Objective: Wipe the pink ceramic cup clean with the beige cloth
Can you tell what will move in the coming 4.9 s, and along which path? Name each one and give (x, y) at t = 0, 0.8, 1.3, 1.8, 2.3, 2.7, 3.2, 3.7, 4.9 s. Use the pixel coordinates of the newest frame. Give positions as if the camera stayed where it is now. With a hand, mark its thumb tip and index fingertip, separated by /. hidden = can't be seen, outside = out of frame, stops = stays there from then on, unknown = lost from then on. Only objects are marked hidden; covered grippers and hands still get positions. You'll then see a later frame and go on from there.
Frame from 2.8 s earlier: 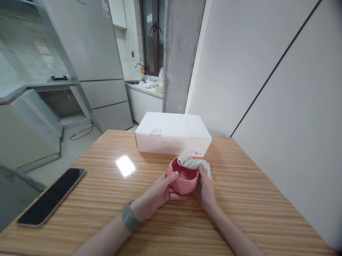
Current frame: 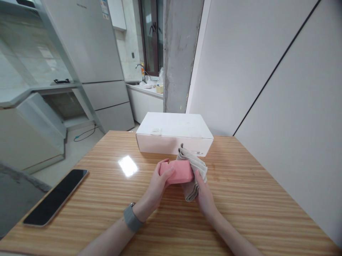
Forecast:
left hand: (173, 166)/(169, 160) (168, 163)/(171, 158) (173, 168)/(171, 156) (178, 173)/(167, 154) (173, 170)/(172, 158) (177, 177)/(175, 160) (178, 176)/(170, 156) (169, 166)/(169, 158) (176, 170)/(167, 159)
right hand: (196, 168)/(189, 159) (199, 164)/(186, 159) (201, 163)/(187, 159) (196, 173)/(192, 160) (203, 161)/(192, 158) (203, 162)/(189, 160) (197, 174)/(193, 160) (201, 164)/(195, 158) (187, 176)/(184, 161)

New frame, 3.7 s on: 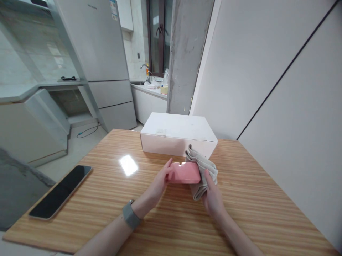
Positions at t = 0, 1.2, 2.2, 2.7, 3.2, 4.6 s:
beige cloth: (204, 169) (195, 172) (202, 171) (203, 171) (205, 167) (207, 168)
left hand: (173, 167)/(172, 159) (180, 171)/(170, 160) (178, 169)/(176, 159) (173, 165)/(173, 157) (179, 171)/(179, 157) (181, 175)/(173, 154)
right hand: (206, 167)/(199, 161) (191, 178)/(189, 163) (204, 167)/(198, 157) (203, 169)/(199, 158) (209, 165)/(198, 161) (209, 165)/(197, 160)

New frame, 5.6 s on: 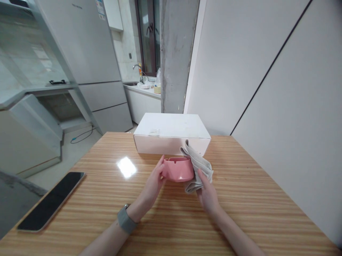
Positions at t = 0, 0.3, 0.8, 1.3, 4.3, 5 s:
left hand: (165, 162)/(165, 155) (172, 168)/(170, 155) (174, 170)/(164, 155) (166, 166)/(165, 158) (170, 169)/(168, 156) (178, 177)/(171, 158)
right hand: (197, 167)/(195, 161) (200, 165)/(192, 160) (194, 170)/(188, 164) (200, 165)/(194, 159) (201, 167)/(197, 161) (202, 165)/(192, 160)

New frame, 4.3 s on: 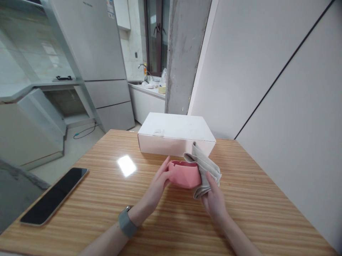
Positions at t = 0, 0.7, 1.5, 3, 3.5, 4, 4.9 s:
pink ceramic cup: (184, 174) (183, 177) (187, 175) (189, 180) (180, 176) (186, 184) (181, 186)
beige cloth: (205, 168) (204, 169) (208, 166) (205, 163) (204, 172) (205, 166) (196, 174)
left hand: (174, 171)/(171, 157) (182, 180)/(174, 160) (180, 176)/(174, 159) (187, 188)/(177, 157) (176, 170)/(173, 162) (185, 185)/(187, 172) (181, 177)/(188, 175)
right hand: (205, 171)/(201, 165) (207, 169)/(196, 163) (212, 167)/(203, 162) (209, 167)/(198, 163) (200, 180)/(199, 173) (207, 170)/(197, 166) (193, 182)/(190, 164)

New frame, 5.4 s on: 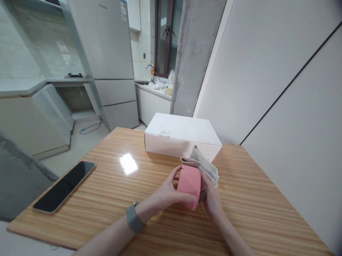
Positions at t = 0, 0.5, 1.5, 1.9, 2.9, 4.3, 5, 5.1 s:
pink ceramic cup: (189, 186) (190, 184) (191, 185) (189, 183) (190, 182) (185, 180) (185, 177) (187, 178)
beige cloth: (204, 167) (205, 166) (205, 165) (205, 174) (206, 170) (199, 175) (204, 175) (204, 175)
left hand: (196, 202)/(187, 168) (199, 204)/(187, 167) (199, 204)/(186, 165) (187, 178)/(183, 169) (197, 195)/(180, 162) (184, 173)/(180, 164) (190, 185)/(180, 166) (190, 184)/(181, 168)
right hand: (202, 170)/(196, 163) (205, 170)/(194, 163) (207, 171)/(195, 166) (204, 176)/(197, 169) (206, 175)/(196, 169) (197, 179)/(193, 164) (201, 177)/(195, 167) (200, 178)/(194, 167)

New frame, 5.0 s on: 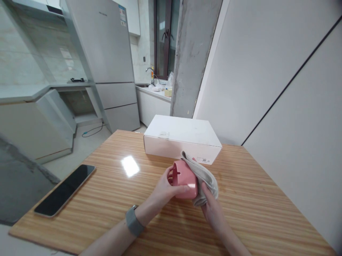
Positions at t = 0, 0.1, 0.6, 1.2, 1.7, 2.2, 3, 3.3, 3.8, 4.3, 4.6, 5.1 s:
pink ceramic cup: (185, 179) (186, 180) (180, 179) (183, 178) (178, 182) (178, 178) (181, 178) (184, 181) (190, 180) (186, 180) (182, 178) (186, 176)
beige cloth: (204, 177) (203, 177) (199, 181) (201, 180) (191, 181) (193, 182) (202, 177) (201, 177) (205, 173) (203, 175) (201, 178) (204, 178)
left hand: (190, 187)/(180, 168) (189, 186)/(181, 170) (177, 171)/(178, 160) (190, 189)/(178, 163) (177, 169)/(175, 163) (180, 178)/(185, 166) (173, 166)/(184, 167) (185, 178)/(183, 172) (197, 205)/(178, 160) (195, 199)/(179, 160) (189, 186)/(175, 164) (192, 195)/(175, 159)
right hand: (200, 179)/(194, 169) (200, 180)/(193, 169) (194, 189)/(189, 173) (198, 183)/(193, 172) (191, 193)/(186, 175) (193, 195)/(189, 174) (207, 172)/(198, 166) (198, 177)/(191, 170) (203, 173)/(193, 170) (202, 173)/(190, 171) (201, 176)/(190, 172) (206, 172)/(194, 170)

